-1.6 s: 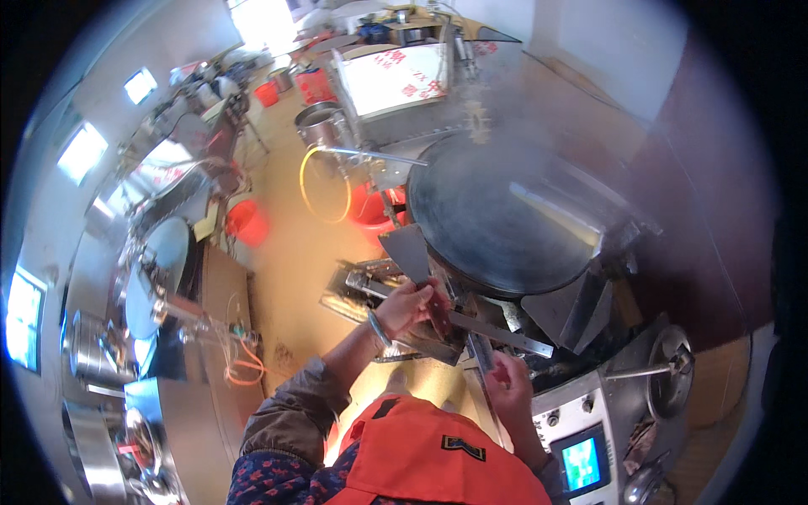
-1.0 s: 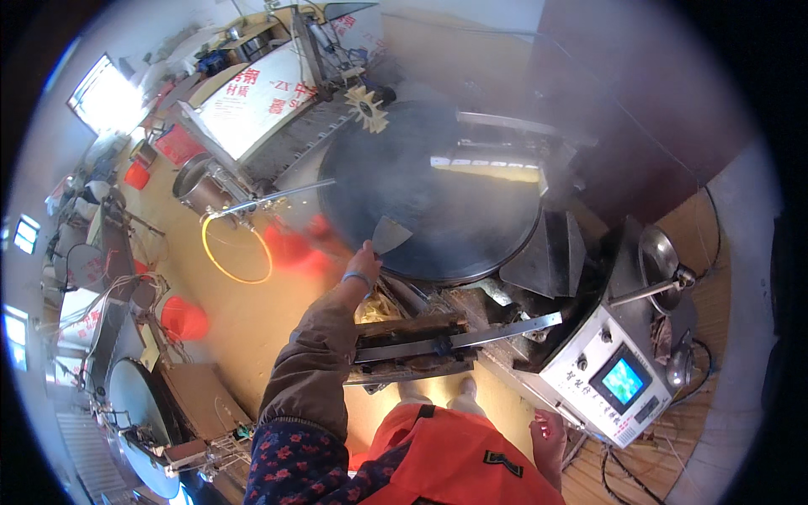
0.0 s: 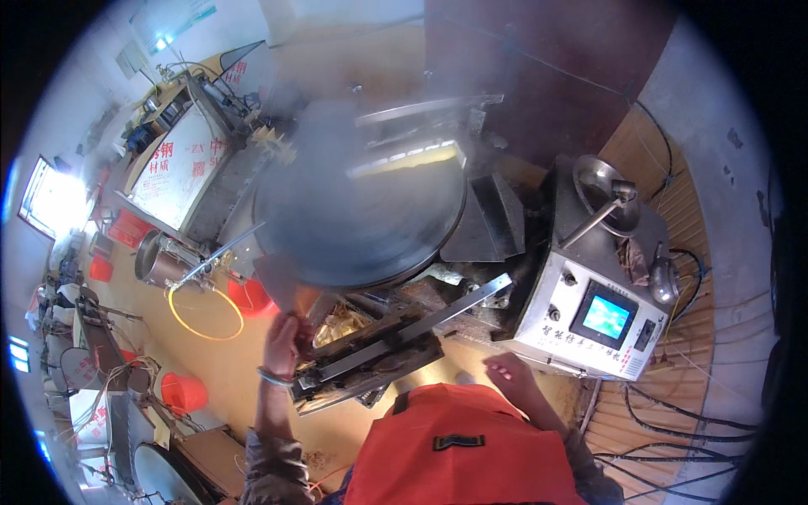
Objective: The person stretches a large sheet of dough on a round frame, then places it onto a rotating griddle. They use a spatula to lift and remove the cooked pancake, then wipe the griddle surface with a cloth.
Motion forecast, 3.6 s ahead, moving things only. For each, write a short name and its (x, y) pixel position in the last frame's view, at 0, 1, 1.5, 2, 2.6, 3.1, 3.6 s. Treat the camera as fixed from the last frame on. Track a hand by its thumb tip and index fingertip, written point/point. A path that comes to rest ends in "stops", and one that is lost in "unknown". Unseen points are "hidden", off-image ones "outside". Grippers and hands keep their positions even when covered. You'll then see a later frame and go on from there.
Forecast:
left hand: (299, 324)/(301, 320) (406, 455)/(402, 456) (401, 488)/(401, 491) (312, 477)/(314, 476) (229, 444)/(232, 442) (172, 388)/(178, 391) (133, 332)/(136, 332)
right hand: (487, 372)/(485, 362) (603, 257)/(605, 249) (480, 329)/(475, 324) (285, 403)/(277, 399) (184, 349)/(181, 347) (142, 312)/(141, 311) (132, 285)/(133, 285)

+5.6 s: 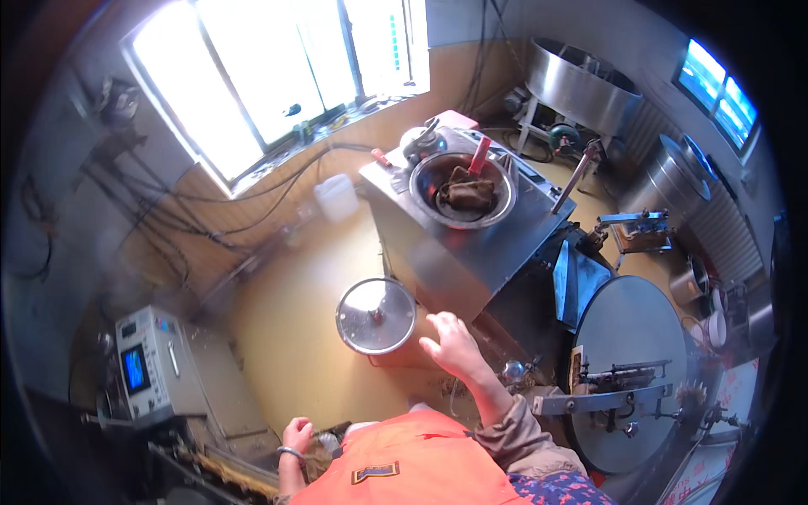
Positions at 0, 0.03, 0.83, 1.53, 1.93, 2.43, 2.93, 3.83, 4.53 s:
gray-brown wiping cloth: hidden hidden (496, 161) (496, 161) (503, 162) (510, 193) (519, 122) (600, 156) (618, 182)
left hand: (310, 424)/(308, 421) (306, 418)/(304, 416) (278, 222)/(280, 223) (428, 122)/(435, 123) (495, 166)/(517, 169) (499, 193)/(512, 202) (513, 117)/(519, 126) (595, 164)/(599, 171) (611, 185)/(614, 194)
right hand: (425, 340)/(431, 318) (425, 325)/(435, 303) (449, 275)/(465, 261) (432, 288)/(450, 280) (326, 197)/(329, 202) (389, 124)/(393, 124) (516, 122)/(516, 133) (508, 155)/(499, 156) (502, 163)/(491, 160)

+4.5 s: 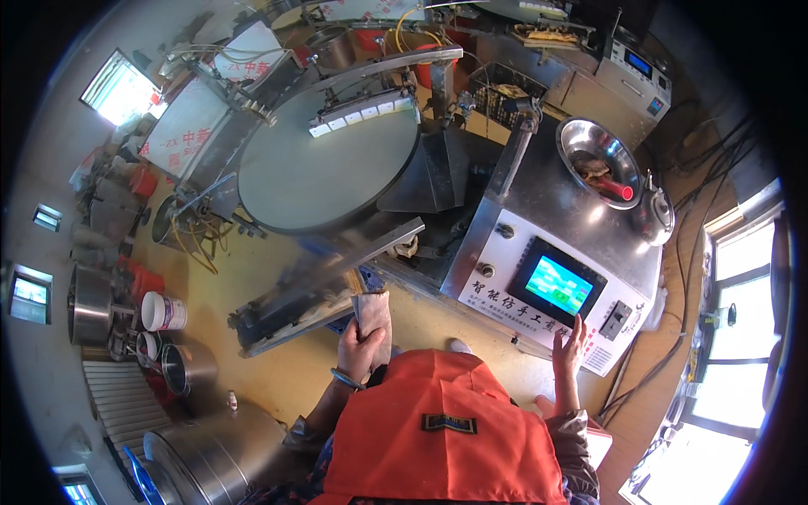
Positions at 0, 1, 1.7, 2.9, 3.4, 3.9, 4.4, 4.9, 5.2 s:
gray-brown wiping cloth: (372, 323) (384, 315) (375, 316) (326, 176) (384, 135) (379, 123) (355, 129) stops
left hand: (381, 332)/(375, 317) (385, 322)/(377, 304) (383, 326)/(377, 309) (322, 167)/(325, 168) (376, 131)/(379, 133) (365, 114)/(368, 114) (341, 124)/(343, 120) (345, 128)/(343, 123) (348, 123)/(344, 119)
right hand: (560, 335)/(580, 315) (554, 328)/(575, 309) (511, 338)/(517, 331) (447, 288)/(443, 287) (455, 287)/(450, 289) (434, 264)/(428, 270) (442, 277)/(438, 282) stops

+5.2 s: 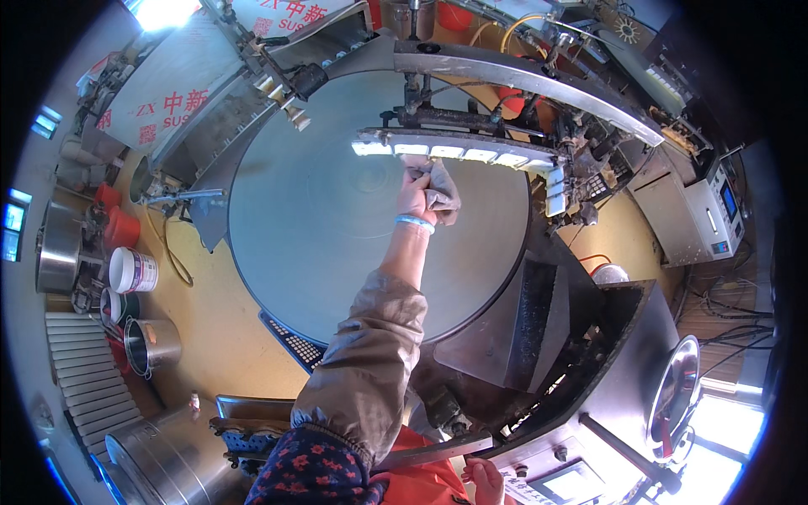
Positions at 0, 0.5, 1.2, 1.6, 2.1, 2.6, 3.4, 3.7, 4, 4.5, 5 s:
gray-brown wiping cloth: (439, 189) (433, 197) (449, 193) (461, 189) (437, 208) (437, 191) (356, 182) (388, 204) (471, 211) (514, 199) (446, 191)
left hand: (427, 172)/(421, 159) (424, 183)/(418, 166) (438, 180)/(441, 169) (451, 179)/(453, 164) (428, 199)/(425, 181) (424, 174)/(426, 166) (340, 179)/(345, 168) (378, 195)/(382, 184) (459, 198)/(464, 190) (506, 180)/(507, 165) (431, 173)/(435, 168)

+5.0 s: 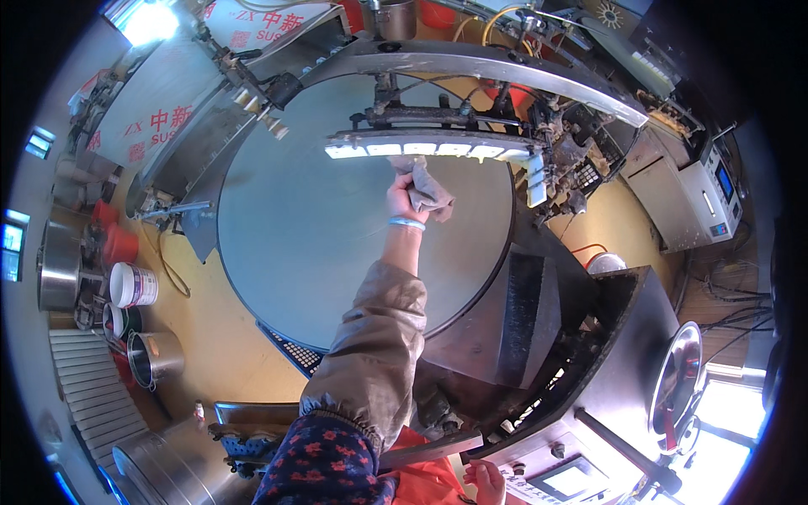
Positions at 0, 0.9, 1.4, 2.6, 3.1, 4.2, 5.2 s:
gray-brown wiping cloth: (427, 188) (395, 202) (395, 196) (361, 394) (373, 451) (262, 429) (188, 425)
metal spatula with reddish handle: hidden hidden hidden (696, 415) (696, 415) outside (341, 298)
left hand: (410, 171)/(415, 166) (381, 197)/(380, 188) (384, 193)/(383, 179) (346, 395)/(365, 355) (355, 441)/(380, 415) (245, 425)/(241, 393) (178, 426)/(175, 401)
right hand: (482, 467)/(472, 464) (476, 468)/(467, 464) (471, 468)/(463, 463) (656, 423)/(653, 420) (685, 442)/(694, 432) outside (346, 325)/(359, 315)

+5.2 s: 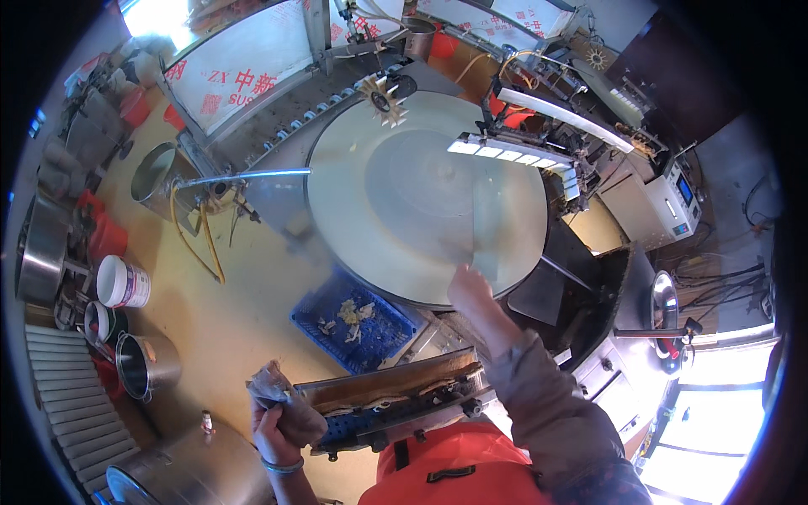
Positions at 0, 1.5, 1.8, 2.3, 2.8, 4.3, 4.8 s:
gray-brown wiping cloth: (290, 407) (333, 356) (382, 266) (351, 253) (344, 361) (609, 407) (600, 417)
metal spatula with reddish handle: (458, 256) (552, 348) (545, 352) (549, 355) (541, 364) (639, 389) (646, 372)
left hand: (276, 411)/(268, 380) (321, 353)/(327, 328) (379, 255)/(386, 245) (344, 235)/(357, 226) (323, 350)/(338, 315) (609, 405)/(615, 385) (598, 416)/(604, 398)
right hand: (459, 281)/(464, 274) (572, 388)/(550, 367) (562, 393)/(545, 375) (559, 400)/(540, 382) (554, 409)/(536, 394) (630, 418)/(628, 408) (643, 387)/(644, 378)

